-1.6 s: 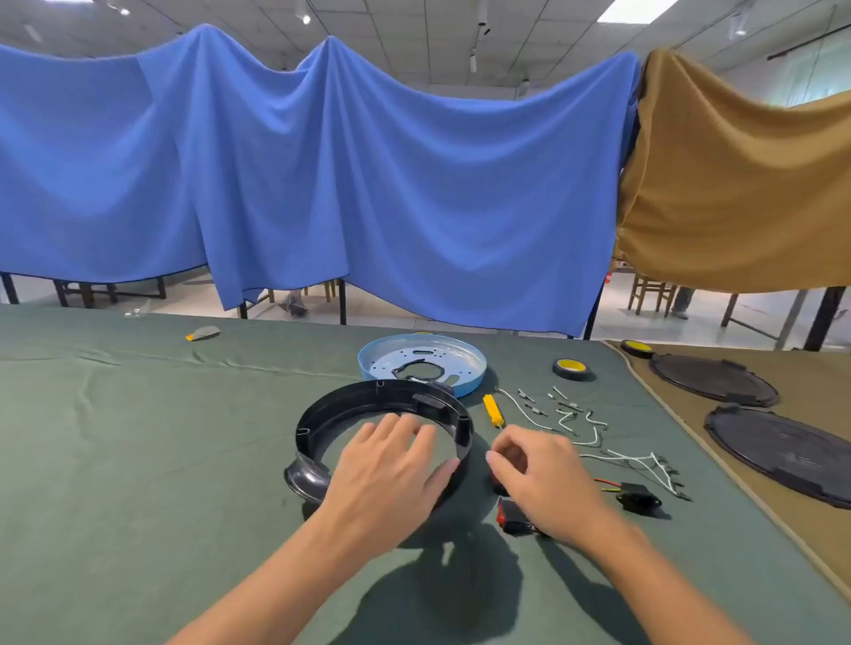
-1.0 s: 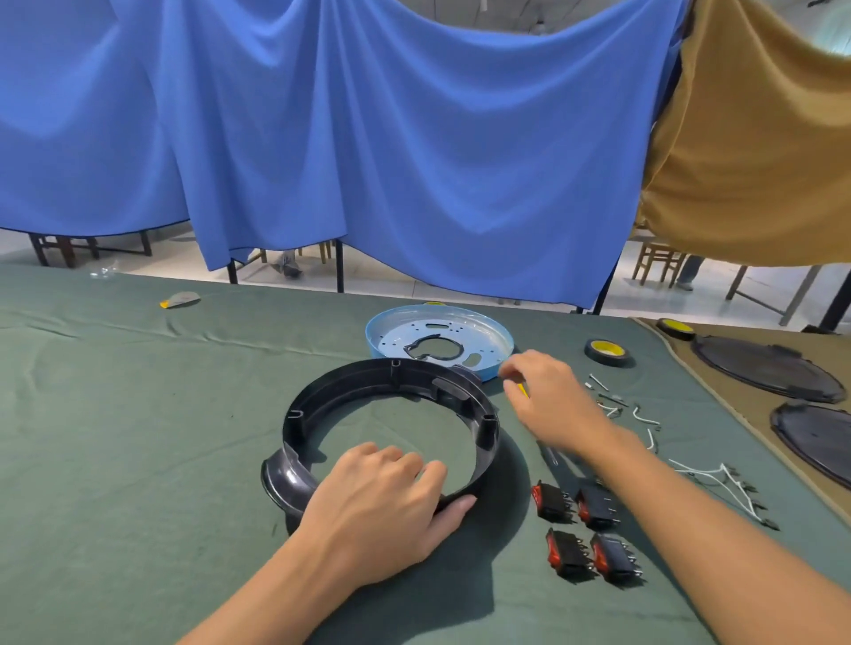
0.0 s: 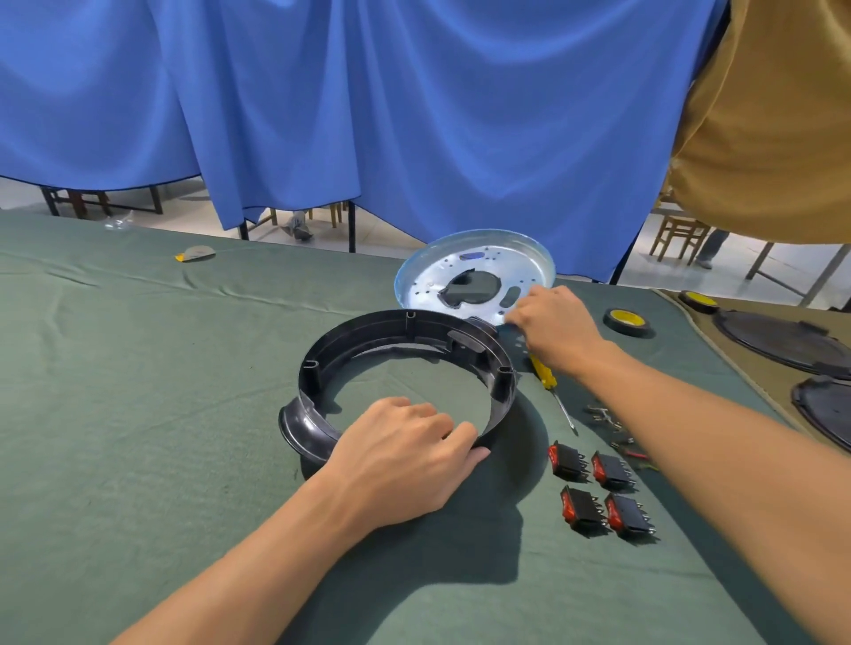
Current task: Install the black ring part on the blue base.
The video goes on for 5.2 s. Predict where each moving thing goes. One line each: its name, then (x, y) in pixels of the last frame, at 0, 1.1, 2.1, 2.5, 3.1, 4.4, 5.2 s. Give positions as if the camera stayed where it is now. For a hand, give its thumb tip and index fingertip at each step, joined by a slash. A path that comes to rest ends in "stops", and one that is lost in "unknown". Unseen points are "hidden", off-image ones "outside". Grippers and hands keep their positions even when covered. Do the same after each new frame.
black plastic ring: (406, 388) (486, 387) (486, 387) (486, 387) (486, 387) (417, 348) (476, 248)
round blue base: (475, 279) (542, 296) (551, 441) (439, 511) (413, 560) (424, 565) (424, 565)
left hand: (474, 437)/(429, 452) (463, 347)/(438, 289) (420, 268)/(397, 279) (328, 369)/(311, 402) (311, 460)/(293, 492) (361, 329)/(341, 355) (336, 245)/(348, 253)
right hand: (524, 318)/(511, 323) (589, 355)/(571, 342) (671, 342)/(698, 260) (527, 386)/(539, 352) (470, 456)/(475, 419) (480, 367)/(482, 350) (545, 286)/(535, 277)

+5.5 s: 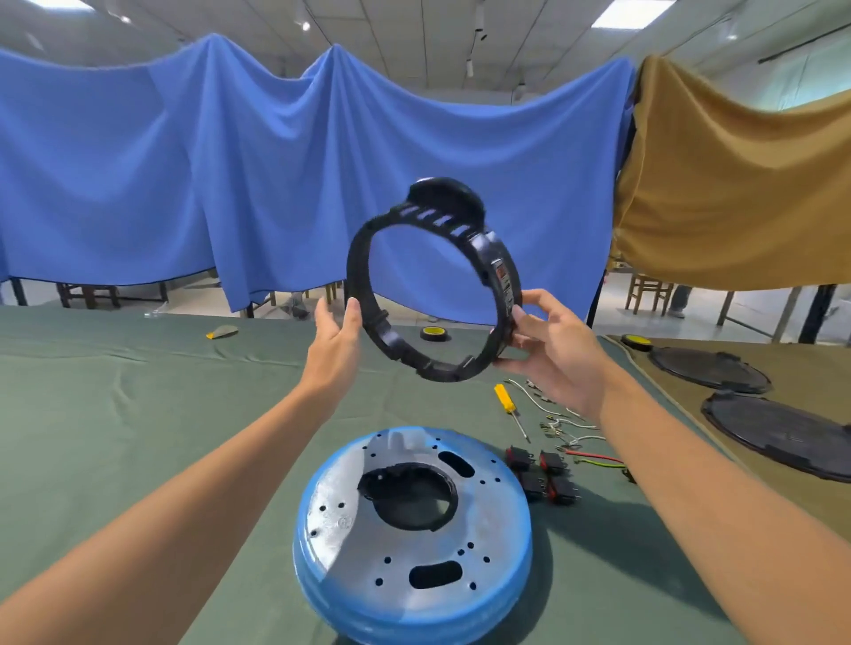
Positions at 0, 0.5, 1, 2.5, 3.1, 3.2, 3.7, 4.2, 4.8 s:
black plastic ring: (433, 286) (455, 352) (442, 524) (425, 340) (408, 343) (408, 344) (422, 339) (414, 337) (415, 327)
left hand: (350, 298)/(325, 291) (358, 356)/(362, 362) (348, 435)/(332, 449) (381, 360)/(376, 375) (380, 353)/(379, 359) (379, 354)/(380, 361) (382, 350)/(385, 364) (372, 346)/(380, 358) (365, 347)/(361, 362)
right hand: (507, 311)/(501, 309) (533, 324)/(512, 354) (513, 440)/(514, 427) (480, 370)/(485, 363) (477, 369)/(483, 369) (475, 368)/(484, 369) (478, 362)/(495, 371) (470, 360)/(477, 357) (469, 338)/(467, 342)

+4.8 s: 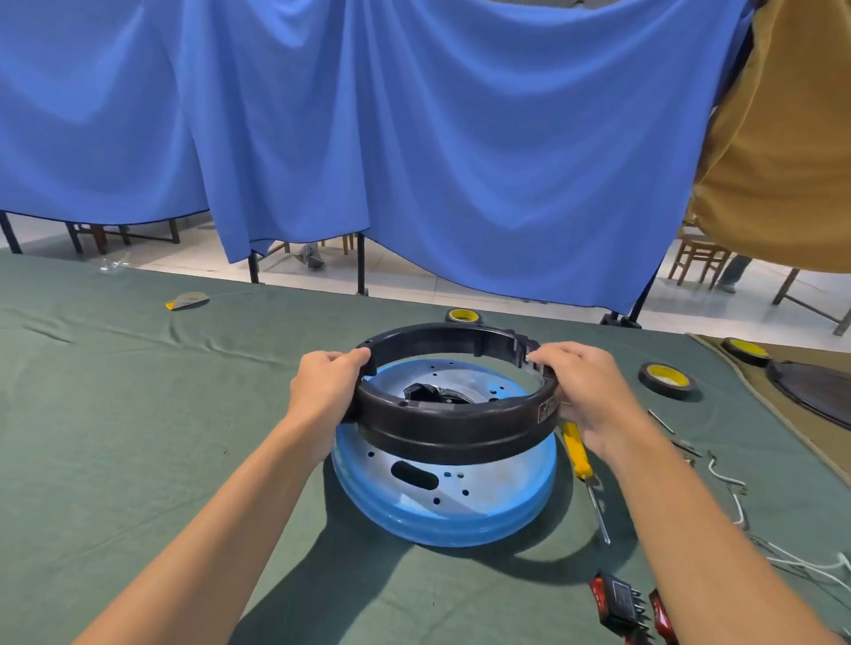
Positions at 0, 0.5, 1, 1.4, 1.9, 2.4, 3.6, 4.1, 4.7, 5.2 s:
black plastic ring: (453, 392) (456, 411) (458, 408) (462, 419) (462, 421) (463, 421) (440, 434) (439, 438) (437, 446) (448, 448)
round blue base: (444, 455) (444, 455) (444, 455) (444, 455) (444, 455) (444, 455) (429, 459) (428, 467) (420, 479) (426, 485)
left hand: (365, 354)/(358, 379) (364, 366)/(352, 376) (376, 347)/(372, 368) (380, 346)/(378, 363) (386, 338)/(393, 360) (391, 340)/(393, 353) (366, 319)/(352, 363) (370, 324)/(340, 370) (367, 339)/(339, 387) (394, 353)/(380, 380)
right hand: (526, 355)/(523, 359) (522, 385)/(513, 363) (532, 365)/(515, 371) (537, 373)/(518, 376) (535, 374)/(518, 373) (536, 376)/(518, 375) (535, 355)/(533, 393) (520, 352)/(527, 405) (510, 395)/(519, 411) (513, 381)/(514, 375)

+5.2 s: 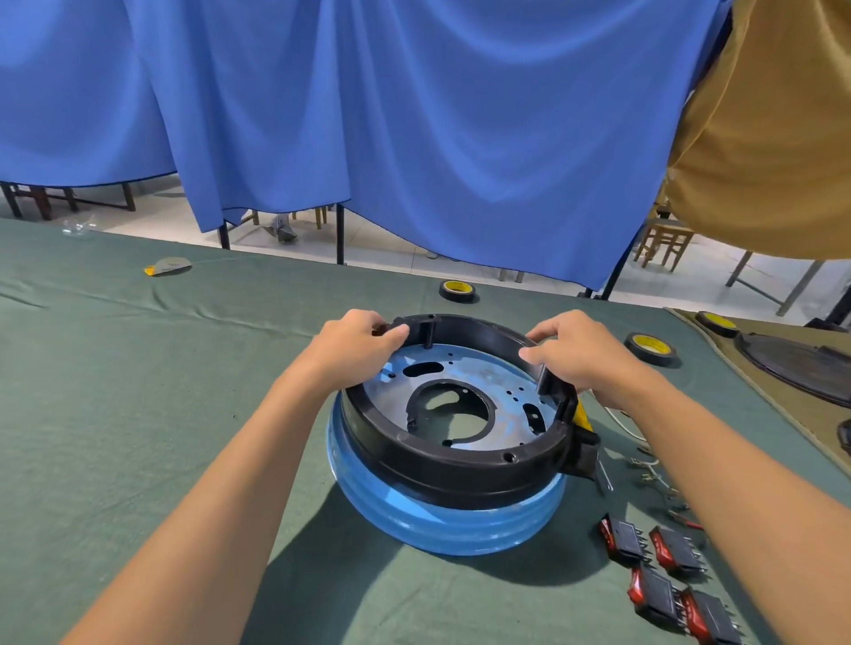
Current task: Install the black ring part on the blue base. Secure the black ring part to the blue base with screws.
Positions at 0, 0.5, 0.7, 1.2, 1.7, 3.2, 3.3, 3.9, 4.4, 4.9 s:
black plastic ring: (456, 410) (456, 415) (454, 416) (455, 420) (440, 413) (422, 405) stops
left hand: (403, 318)/(387, 346) (383, 323)/(385, 340) (382, 323)/(383, 342) (543, 339)/(510, 339) (573, 409)/(532, 343) (571, 404)/(514, 366) (573, 400)/(515, 360) (569, 393)/(511, 343) (571, 393)/(513, 347) (569, 403)/(519, 362)
right hand: (519, 346)/(519, 340) (525, 358)/(525, 361) (524, 358)/(524, 359) (604, 355)/(594, 361) (635, 395)/(617, 386) (660, 410)/(636, 404) (636, 417)/(620, 410) (631, 410)/(624, 412) (635, 414)/(622, 411) (545, 368)/(537, 362)

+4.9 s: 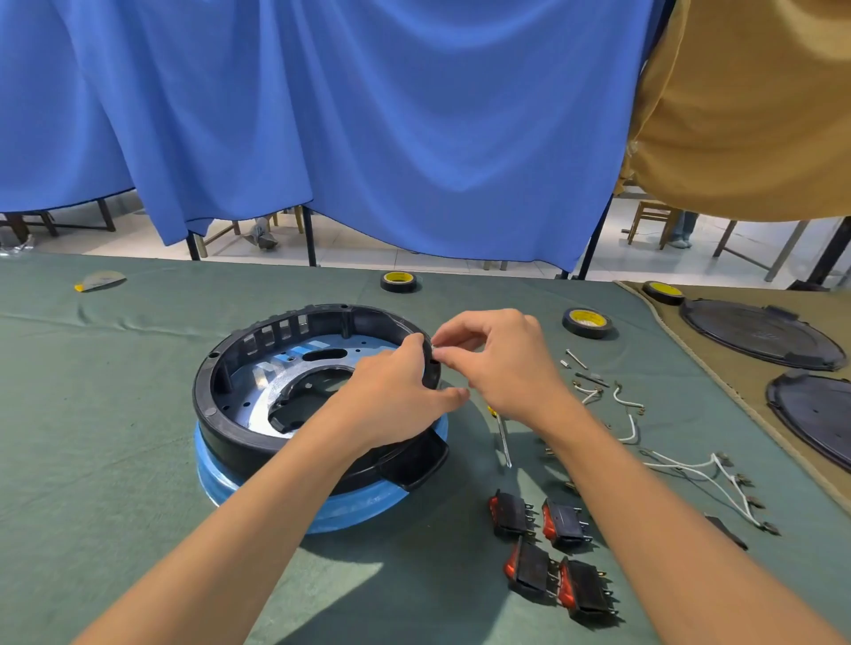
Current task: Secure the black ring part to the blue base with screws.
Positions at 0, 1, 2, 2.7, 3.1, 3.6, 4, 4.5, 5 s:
left hand: (468, 383)/(427, 347) (463, 384)/(432, 355) (450, 392)/(392, 325) (438, 410)/(408, 372) (433, 410)/(412, 370) (445, 406)/(416, 366) (433, 389)/(410, 374) (430, 391)/(422, 364) (432, 384)/(432, 366)
right hand: (439, 349)/(431, 344) (444, 353)/(426, 351) (478, 353)/(424, 362) (460, 365)/(414, 357) (457, 372)/(418, 361) (451, 376)/(419, 358) (444, 379)/(410, 361) (457, 386)/(405, 371) (469, 388)/(409, 374)

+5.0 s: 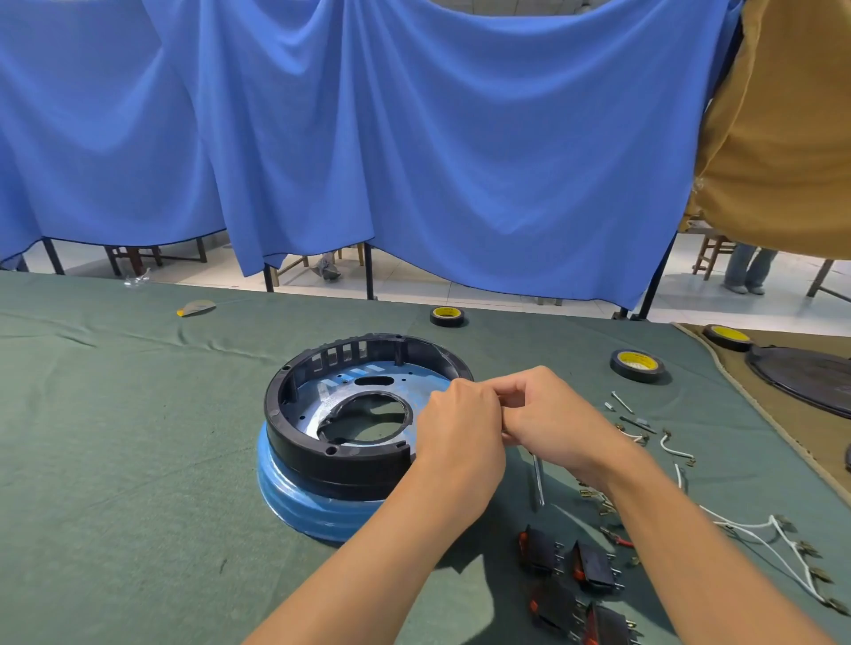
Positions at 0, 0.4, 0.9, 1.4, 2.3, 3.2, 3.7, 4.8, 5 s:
black plastic ring: (371, 415) (368, 418) (373, 419) (384, 431) (394, 430) (384, 428) (382, 427) (389, 417) (415, 385)
round blue base: (366, 442) (366, 442) (366, 442) (363, 458) (359, 459) (380, 456) (386, 455) (401, 444) (441, 416)
left hand: (470, 416)/(472, 399) (469, 415)/(471, 398) (431, 410)/(394, 439) (408, 431)/(402, 443) (420, 434)/(404, 446) (499, 383)/(440, 381) (496, 394)/(432, 384) (499, 365)/(458, 374) (510, 316)/(478, 326)
right hand: (504, 423)/(447, 405) (500, 426)/(445, 409) (464, 381)/(461, 401) (500, 392)/(486, 399) (488, 391)/(491, 396) (543, 391)/(530, 388) (649, 404)/(628, 406) (596, 413)/(578, 389) (595, 393)/(563, 379)

